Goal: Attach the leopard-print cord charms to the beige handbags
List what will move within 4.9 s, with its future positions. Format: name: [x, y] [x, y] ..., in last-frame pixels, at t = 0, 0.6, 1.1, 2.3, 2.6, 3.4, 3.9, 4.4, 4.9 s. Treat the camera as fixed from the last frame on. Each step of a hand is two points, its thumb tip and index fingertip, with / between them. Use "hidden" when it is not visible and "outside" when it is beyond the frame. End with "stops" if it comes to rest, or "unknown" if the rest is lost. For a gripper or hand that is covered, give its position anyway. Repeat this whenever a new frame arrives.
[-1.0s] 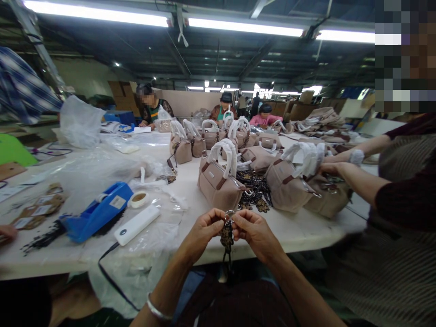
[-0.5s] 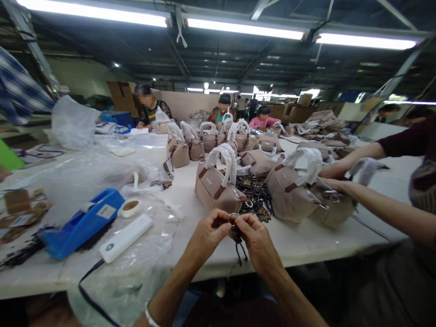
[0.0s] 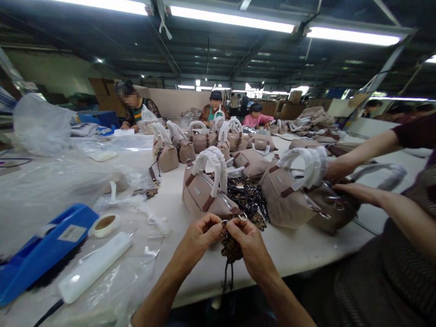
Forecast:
leopard-print cord charm: [231, 248] [211, 246] [231, 224] [225, 214] [225, 215] [217, 210] [214, 217] [213, 216] [210, 217]
beige handbag with wrapped handles: [206, 200] [210, 211] [198, 207] [195, 214] [194, 214] [201, 219] [200, 216] [202, 213] [205, 216]
left hand: [223, 224]/[220, 231] [208, 199]/[211, 192] [222, 189]/[215, 192] [220, 193]/[219, 197] stops
right hand: [227, 222]/[228, 229] [222, 216]/[221, 227] [227, 199]/[232, 207] [224, 191]/[225, 197] [222, 194]/[225, 197] [221, 195]/[224, 194] [225, 200]/[225, 197] [216, 192]/[222, 197] [219, 197]/[223, 199]

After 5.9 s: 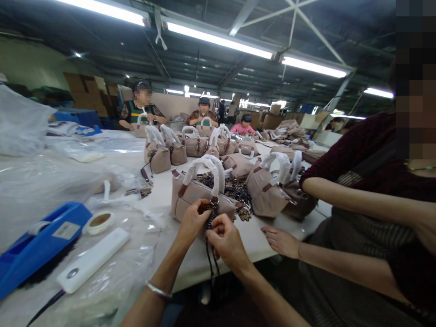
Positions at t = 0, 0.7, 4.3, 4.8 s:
leopard-print cord charm: [211, 223] [206, 216] [210, 210] [210, 210]
white wrapping strip: [155, 221] [155, 221] [176, 249] [179, 246]
right hand: [209, 232]/[212, 227] [225, 227]/[228, 226] [183, 244]/[189, 243] [181, 238]/[192, 238]

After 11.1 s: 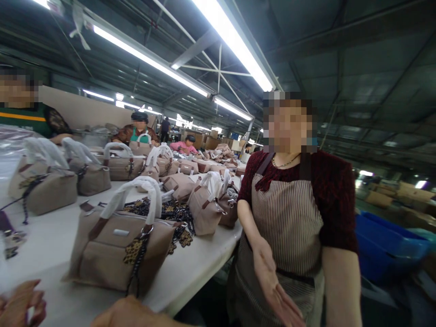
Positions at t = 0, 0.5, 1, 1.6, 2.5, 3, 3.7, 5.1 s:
leopard-print cord charm: [136, 253] [136, 253] [136, 253] [136, 253] [145, 250] [141, 262] [149, 254] [146, 257]
beige handbag with wrapped handles: [121, 250] [121, 250] [121, 250] [121, 250] [126, 244] [123, 246] [127, 243] [126, 241]

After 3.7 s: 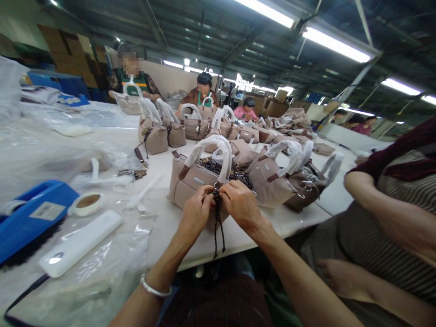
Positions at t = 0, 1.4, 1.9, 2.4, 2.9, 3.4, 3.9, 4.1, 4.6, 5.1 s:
left hand: [213, 196]/[215, 192] [211, 195]/[212, 198] [217, 192]/[213, 191] [215, 197]/[214, 194] [209, 198]/[212, 197] [209, 199]/[212, 199] [208, 197]/[213, 200] [205, 197]/[210, 200] [206, 181]/[211, 178] [215, 181]/[216, 180]
right hand: [222, 191]/[221, 197] [220, 193]/[214, 191] [222, 191]/[218, 192] [222, 193]/[218, 193] [221, 198]/[221, 204] [217, 197]/[218, 204] [222, 193]/[219, 191] [230, 182]/[229, 179] [222, 184]/[220, 182] [217, 183]/[220, 185]

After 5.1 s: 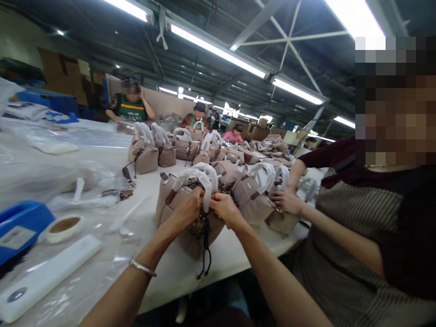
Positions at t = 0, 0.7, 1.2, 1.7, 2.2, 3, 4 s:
left hand: [202, 200]/[204, 199] [206, 200]/[202, 206] [195, 206]/[192, 210] [195, 217]/[198, 221] [205, 214]/[204, 219] [205, 213]/[203, 217] [199, 204]/[201, 206]
right hand: [204, 202]/[207, 204] [208, 203]/[205, 202] [204, 220]/[207, 213] [206, 221]/[207, 212] [205, 215]/[204, 210] [207, 212]/[204, 210] [210, 206]/[207, 202]

